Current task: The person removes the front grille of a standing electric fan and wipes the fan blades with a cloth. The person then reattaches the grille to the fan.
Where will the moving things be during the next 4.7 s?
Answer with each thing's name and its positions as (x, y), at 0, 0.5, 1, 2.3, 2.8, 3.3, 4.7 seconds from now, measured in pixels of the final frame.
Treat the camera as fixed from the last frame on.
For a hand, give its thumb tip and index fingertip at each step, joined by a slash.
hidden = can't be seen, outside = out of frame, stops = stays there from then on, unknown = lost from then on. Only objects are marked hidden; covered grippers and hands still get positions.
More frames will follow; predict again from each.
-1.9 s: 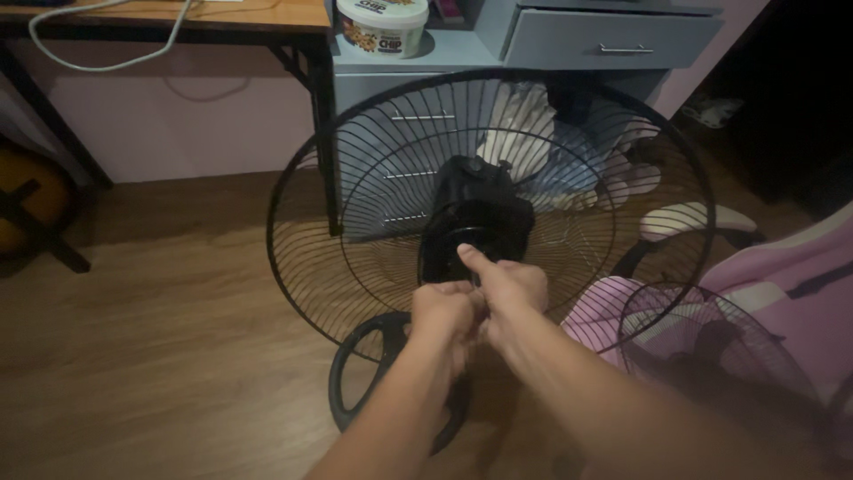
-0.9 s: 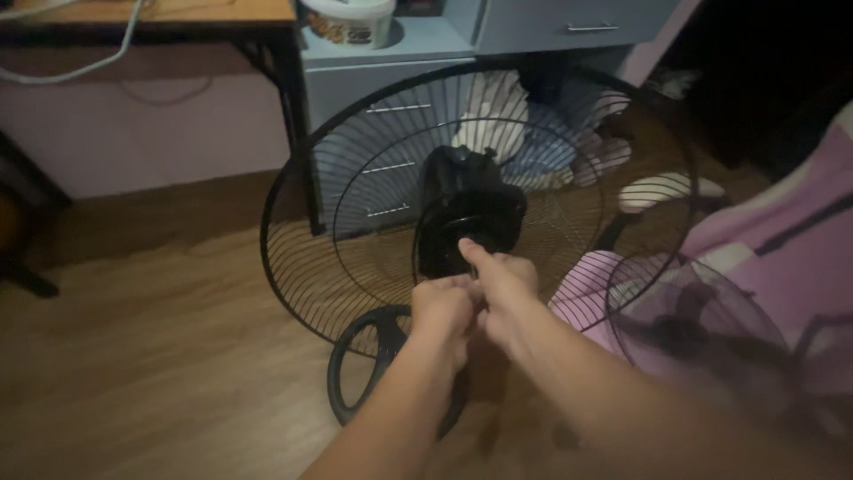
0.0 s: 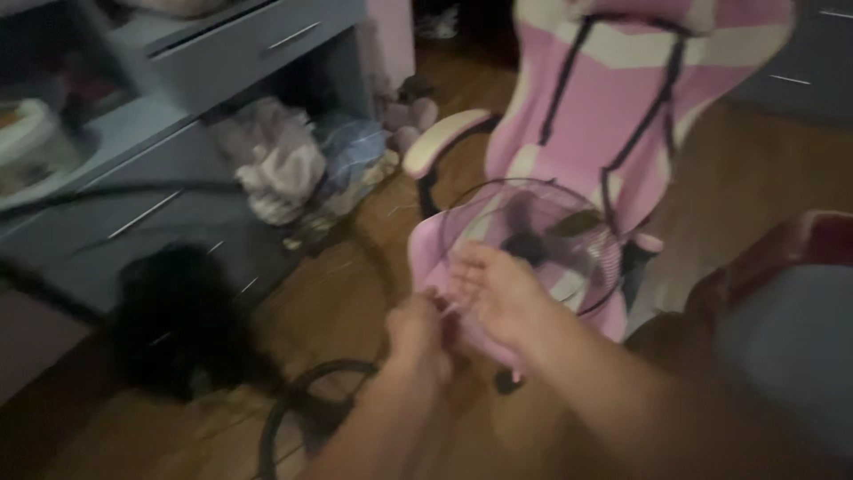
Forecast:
translucent gray fan blade: (530, 243) (530, 243) (530, 243) (557, 264) (570, 279) (560, 265) (344, 92)
olive green cloth: (577, 223) (577, 223) (577, 223) (625, 223) (630, 264) (651, 248) outside
left hand: (429, 294)/(440, 293) (473, 270)/(481, 271) (497, 251)/(504, 256) (541, 270)/(522, 233) (551, 297)/(540, 280) (548, 266)/(537, 261) (349, 108)/(383, 146)
right hand: (465, 247)/(455, 256) (517, 248)/(509, 253) (534, 243)/(526, 250) (582, 256)/(590, 256) (643, 286)/(651, 292) (661, 257)/(670, 263) (396, 122)/(384, 76)

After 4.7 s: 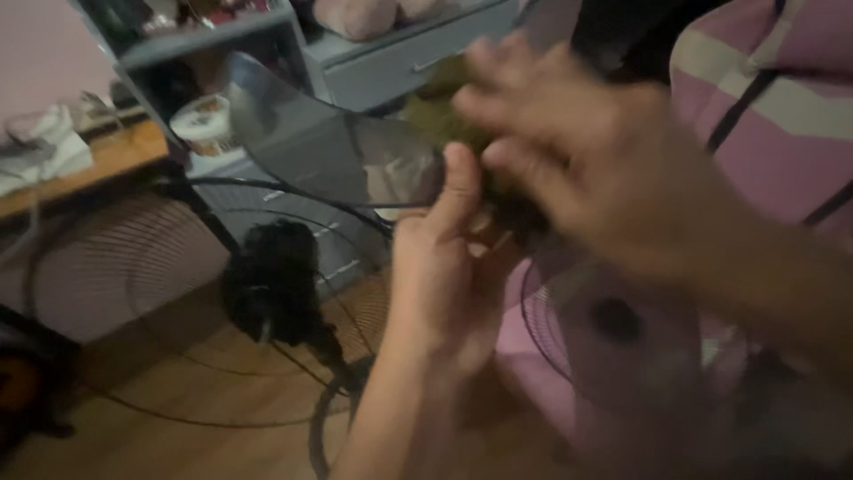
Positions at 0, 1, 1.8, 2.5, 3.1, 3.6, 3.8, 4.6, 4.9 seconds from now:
translucent gray fan blade: (473, 180) (324, 255) (175, 281) (59, 404) outside outside outside outside outside
olive green cloth: (460, 127) (277, 248) (397, 147) outside outside outside hidden hidden outside
left hand: (451, 150)/(487, 171) (307, 266)/(340, 236) (108, 338)/(184, 278) (34, 443)/(79, 398) outside/(4, 407) outside outside outside outside
right hand: (505, 157)/(478, 105) (405, 278)/(341, 248) (442, 200)/(412, 125) (1, 363)/outside outside (46, 449)/outside outside outside outside

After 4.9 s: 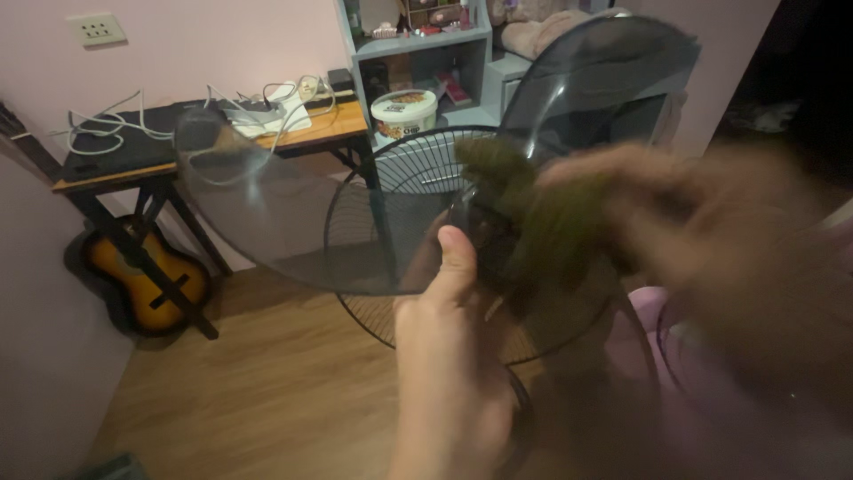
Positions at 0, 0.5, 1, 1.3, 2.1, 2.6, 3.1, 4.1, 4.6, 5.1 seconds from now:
translucent gray fan blade: (504, 220) (514, 194) (533, 216) (554, 222) (521, 226) (525, 224) (542, 213) (539, 210) (544, 233) (539, 203)
olive green cloth: (540, 213) (547, 120) (594, 127) (571, 131) (542, 144) (539, 155) (591, 147) (593, 177) (573, 168) (591, 165)
left hand: (446, 229)/(482, 205) (425, 199)/(471, 172) (446, 217)/(489, 182) (468, 225)/(502, 207) (434, 234)/(497, 208) (445, 239)/(487, 207) (469, 237)/(490, 194) (459, 233)/(488, 189) (467, 247)/(504, 210) (467, 221)/(497, 178)
right hand: (610, 203)/(556, 169) (565, 152)/(553, 79) (594, 162)/(593, 96) (602, 171)/(560, 104) (551, 192)/(529, 142) (566, 199)/(523, 140) (583, 191)/(588, 171) (624, 233)/(601, 174) (613, 221)/(558, 142) (628, 231)/(592, 161)

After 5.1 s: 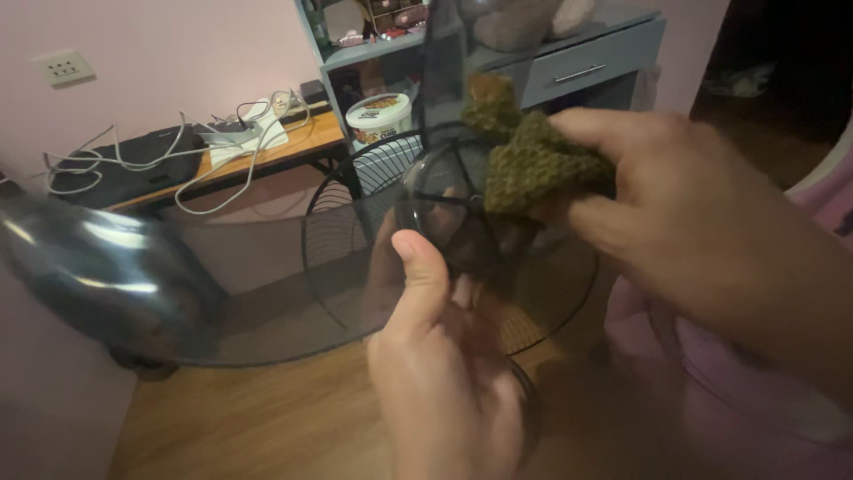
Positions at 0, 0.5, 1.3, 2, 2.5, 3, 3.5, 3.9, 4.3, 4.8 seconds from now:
translucent gray fan blade: (473, 204) (460, 185) (478, 207) (435, 162) (488, 171) (460, 204) (475, 207) (463, 226) (461, 214) (482, 206)
olive green cloth: (536, 157) (579, 73) (482, 102) (538, 133) (560, 126) (516, 141) (516, 126) (460, 178) (476, 167) (510, 150)
left hand: (400, 230)/(434, 182) (387, 214)/(436, 185) (398, 237)/(445, 216) (362, 190)/(416, 179) (572, 308)/(534, 275) (448, 167)/(456, 164) (412, 187)/(437, 189) (420, 202)/(444, 189) (411, 198)/(435, 188) (426, 203)/(450, 202)
right hand: (578, 220)/(538, 154) (599, 163)/(563, 124) (551, 129)/(488, 101) (543, 180)/(492, 153) (598, 158)/(534, 101) (545, 137)/(499, 114) (519, 168)/(497, 155) (463, 203)/(425, 149) (473, 202)/(454, 122) (517, 195)/(526, 156)

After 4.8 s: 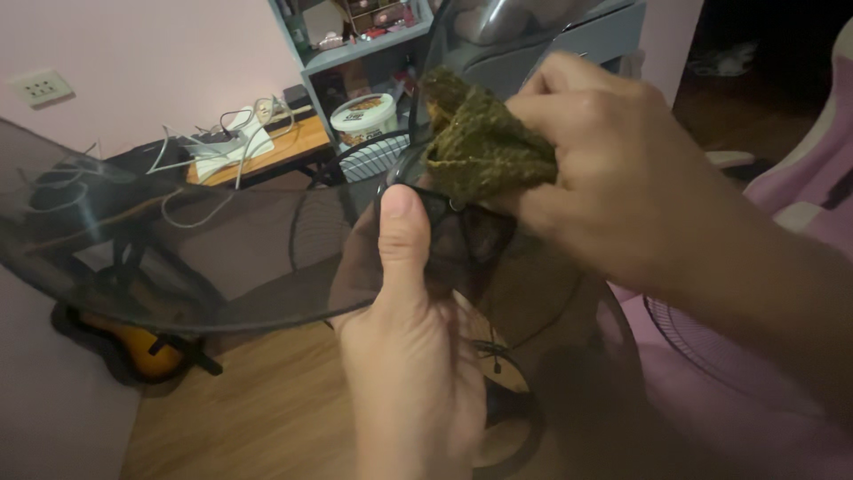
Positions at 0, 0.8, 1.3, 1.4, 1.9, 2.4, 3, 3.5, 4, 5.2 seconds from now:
translucent gray fan blade: (456, 204) (495, 211) (521, 212) (524, 211) (532, 208) (533, 207) (553, 204) (526, 148) (484, 194) (440, 214)
olive green cloth: (482, 144) (507, 171) (539, 142) (546, 136) (553, 136) (563, 117) (557, 146) (616, 135) (491, 128) (454, 143)
left hand: (396, 205)/(423, 202) (426, 201)/(456, 196) (462, 206)/(490, 189) (463, 196)/(491, 178) (463, 195)/(491, 174) (461, 197)/(490, 195) (487, 173)/(520, 166) (453, 150)/(493, 149) (414, 186)/(448, 162) (351, 232)/(397, 192)
right hand: (492, 190)/(500, 149) (559, 215)/(498, 126) (587, 189)/(554, 113) (571, 179)/(560, 127) (586, 182)/(574, 128) (614, 178)/(567, 109) (600, 187)/(540, 95) (602, 191)/(600, 155) (546, 171)/(497, 124) (479, 167)/(498, 141)

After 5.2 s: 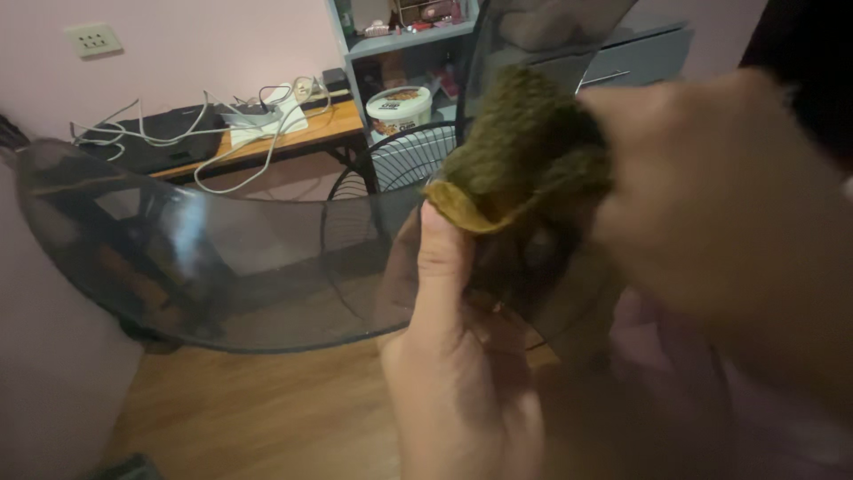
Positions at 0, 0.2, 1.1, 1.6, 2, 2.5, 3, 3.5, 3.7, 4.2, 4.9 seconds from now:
translucent gray fan blade: (504, 220) (479, 201) (459, 211) (484, 219) (482, 234) (474, 221) (487, 172) (477, 187) (479, 203) (483, 232) (478, 235)
olive green cloth: (522, 153) (684, 109) (506, 220) (523, 99) (484, 202) (500, 211) (532, 159) (558, 183) (526, 194) (534, 155) (477, 195)
left hand: (420, 224)/(461, 192) (402, 196)/(439, 171) (417, 248)/(413, 190) (400, 209)/(444, 198) (411, 232)/(437, 204) (403, 229)/(446, 214) (425, 181)/(482, 176) (456, 148)/(402, 125) (498, 191)/(496, 184) (433, 192)/(456, 200) (426, 202)/(458, 192)
right hand: (544, 180)/(567, 157) (545, 160)/(534, 117) (580, 232)/(522, 145) (538, 161)/(483, 82) (540, 180)/(491, 125) (564, 210)/(514, 153) (556, 162)/(511, 108) (547, 190)/(519, 152) (529, 194)/(471, 167) (564, 161)/(532, 112) (508, 203)/(478, 154)

